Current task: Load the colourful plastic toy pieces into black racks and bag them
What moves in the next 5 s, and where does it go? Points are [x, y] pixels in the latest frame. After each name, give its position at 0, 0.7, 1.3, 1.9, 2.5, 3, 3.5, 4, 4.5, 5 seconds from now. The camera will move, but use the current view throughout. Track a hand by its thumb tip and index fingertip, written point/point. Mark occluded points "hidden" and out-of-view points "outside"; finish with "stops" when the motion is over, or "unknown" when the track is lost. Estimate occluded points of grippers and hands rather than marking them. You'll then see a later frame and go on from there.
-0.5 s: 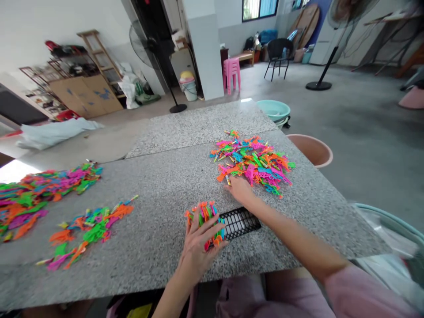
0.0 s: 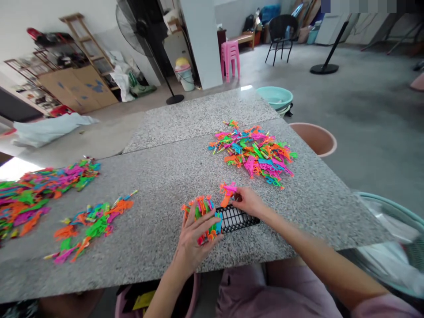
pink and orange plastic toy gun: [229, 193] [288, 238] [283, 219] [284, 219] [258, 208] [224, 206] [214, 207] hidden hidden hidden
magenta plastic toy gun: hidden hidden hidden hidden hidden hidden hidden [271, 179] [272, 182] [263, 220]
left hand: [218, 235]/[219, 219] [271, 239]/[272, 238] [264, 223]/[270, 219] [285, 229]/[277, 218] [238, 232]/[235, 213] [219, 236]/[224, 218] [221, 231]/[225, 219] [218, 229]/[222, 221] [219, 231]/[223, 223] [221, 233]/[226, 223]
right hand: [233, 200]/[234, 199] [271, 235]/[282, 233] [268, 219]/[277, 228] [277, 217]/[284, 219] [253, 212]/[251, 211] [220, 210]/[217, 206] [219, 207]/[216, 203] [272, 204]/[264, 195] [273, 180]/[267, 177] [263, 192]/[263, 187]

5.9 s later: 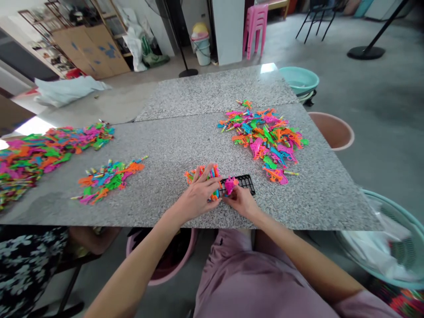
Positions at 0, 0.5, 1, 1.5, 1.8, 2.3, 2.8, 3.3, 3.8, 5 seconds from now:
magenta plastic toy gun: [230, 185] [220, 189] [221, 190] [221, 190] hidden hidden hidden hidden hidden hidden
pink and orange plastic toy gun: [276, 175] [276, 175] [277, 176] [228, 175] [218, 175] [220, 180] [220, 180] hidden hidden hidden
green and blue plastic toy gun: [270, 163] [270, 163] [270, 163] [270, 163] [270, 163] [270, 163] [270, 167] [247, 180] [227, 190] [221, 189]
left hand: [219, 197]/[223, 192] [222, 196]/[227, 184] [219, 198]/[223, 187] [219, 199]/[222, 189] [220, 199]/[223, 189] [217, 197]/[222, 189] [217, 197]/[225, 184] [220, 197]/[225, 186] [219, 196]/[225, 177] [217, 195]/[222, 180]
right hand: [225, 198]/[228, 198] [227, 199]/[221, 189] [292, 181]/[288, 179] [223, 183]/[221, 181] [218, 179]/[216, 178] [241, 176]/[236, 168] [274, 163]/[268, 167] [237, 195]/[239, 190] [227, 199]/[226, 190] [226, 198]/[223, 190]

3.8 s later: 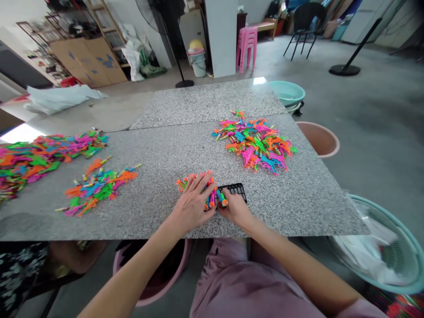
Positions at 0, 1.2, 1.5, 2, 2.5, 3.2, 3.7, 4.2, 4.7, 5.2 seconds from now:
pink and orange plastic toy gun: [277, 161] [277, 161] [277, 161] [277, 161] [270, 154] [255, 194] [269, 211] [277, 209] [278, 203] [272, 202]
left hand: [213, 205]/[219, 186] [211, 204]/[216, 189] [210, 202]/[218, 186] [209, 203]/[213, 185] [212, 206]/[217, 191] [260, 206]/[254, 194] [260, 219]/[266, 216] [259, 218]/[270, 219] [257, 213]/[270, 208] [260, 216]/[269, 215]
right hand: [221, 207]/[220, 198] [221, 206]/[218, 198] [224, 198]/[216, 187] [254, 180]/[245, 169] [258, 156]/[253, 158] [250, 212]/[248, 219] [262, 214]/[271, 226] [265, 209]/[267, 222] [267, 205]/[272, 216] [262, 204]/[267, 217]

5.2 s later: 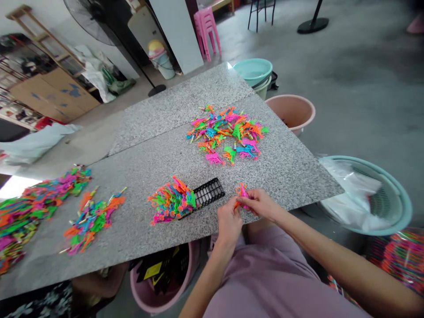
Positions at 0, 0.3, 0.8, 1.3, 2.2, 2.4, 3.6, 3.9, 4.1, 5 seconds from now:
pink and orange plastic toy gun: [241, 194] [240, 195] [238, 195] [215, 189] [187, 190] [188, 189] hidden hidden hidden hidden
green and orange plastic toy gun: [229, 155] [229, 155] [229, 155] [229, 155] [229, 155] [229, 155] [196, 196] [193, 198] stops
magenta plastic toy gun: [214, 158] [214, 158] [214, 158] [214, 158] [214, 158] [214, 158] [214, 158] [214, 158] [201, 162] [209, 181]
left hand: [239, 207]/[247, 204] [241, 206]/[245, 197] [242, 196]/[242, 199] [206, 206]/[188, 184] [191, 203]/[191, 187] [190, 202]/[190, 186] [192, 203]/[190, 186] [195, 204]/[194, 192] stops
right hand: [236, 197]/[245, 207] [238, 198]/[242, 204] [243, 204]/[250, 201] [221, 197]/[224, 198] [192, 189]/[191, 190] [201, 187]/[196, 184] [204, 204]/[203, 199] [207, 193]/[203, 191] [210, 155]/[206, 156] [222, 186]/[222, 187]

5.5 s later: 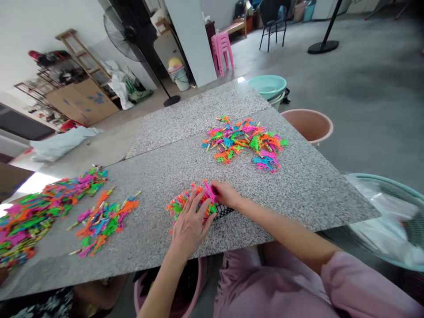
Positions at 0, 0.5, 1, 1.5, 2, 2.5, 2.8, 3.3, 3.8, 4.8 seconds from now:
blue and pink plastic toy gun: [262, 163] [262, 163] [262, 163] [262, 163] [244, 182] [238, 182] [226, 203] [217, 202] stops
pink and blue plastic toy gun: [270, 157] [270, 157] [270, 157] [270, 157] [270, 157] [270, 157] [270, 157] [270, 157] [261, 175] [222, 187]
left hand: [213, 214]/[213, 201] [213, 213]/[213, 201] [212, 213]/[213, 198] [212, 209]/[211, 195] [211, 211]/[212, 200] [212, 212]/[214, 198] [212, 213]/[213, 196] [218, 207]/[213, 195] [213, 204]/[214, 194] [213, 207]/[213, 194]
right hand: [216, 196]/[211, 192] [216, 196]/[212, 195] [212, 193]/[210, 193] [217, 196]/[212, 187] [251, 180]/[244, 177] [240, 193]/[238, 193] [226, 214]/[225, 212] [223, 217]/[221, 214] [272, 182]/[262, 175] [220, 194]/[217, 191]

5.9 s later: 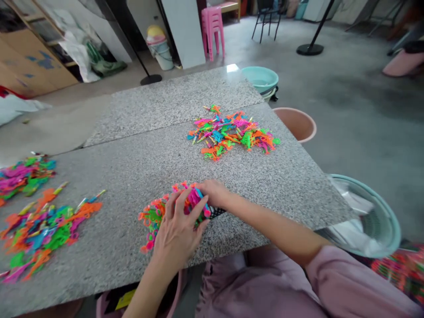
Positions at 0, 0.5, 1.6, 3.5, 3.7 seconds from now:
bright green plastic toy gun: [247, 140] [248, 138] [229, 195] [206, 213] [206, 213]
blue and orange plastic toy gun: hidden hidden hidden [250, 169] [238, 175]
left hand: [204, 216]/[205, 199] [205, 214]/[203, 203] [207, 217]/[207, 207] stops
right hand: [200, 198]/[197, 197] [254, 152]/[245, 147] [221, 214]/[222, 207] [249, 159]/[248, 163] [234, 187]/[229, 181]

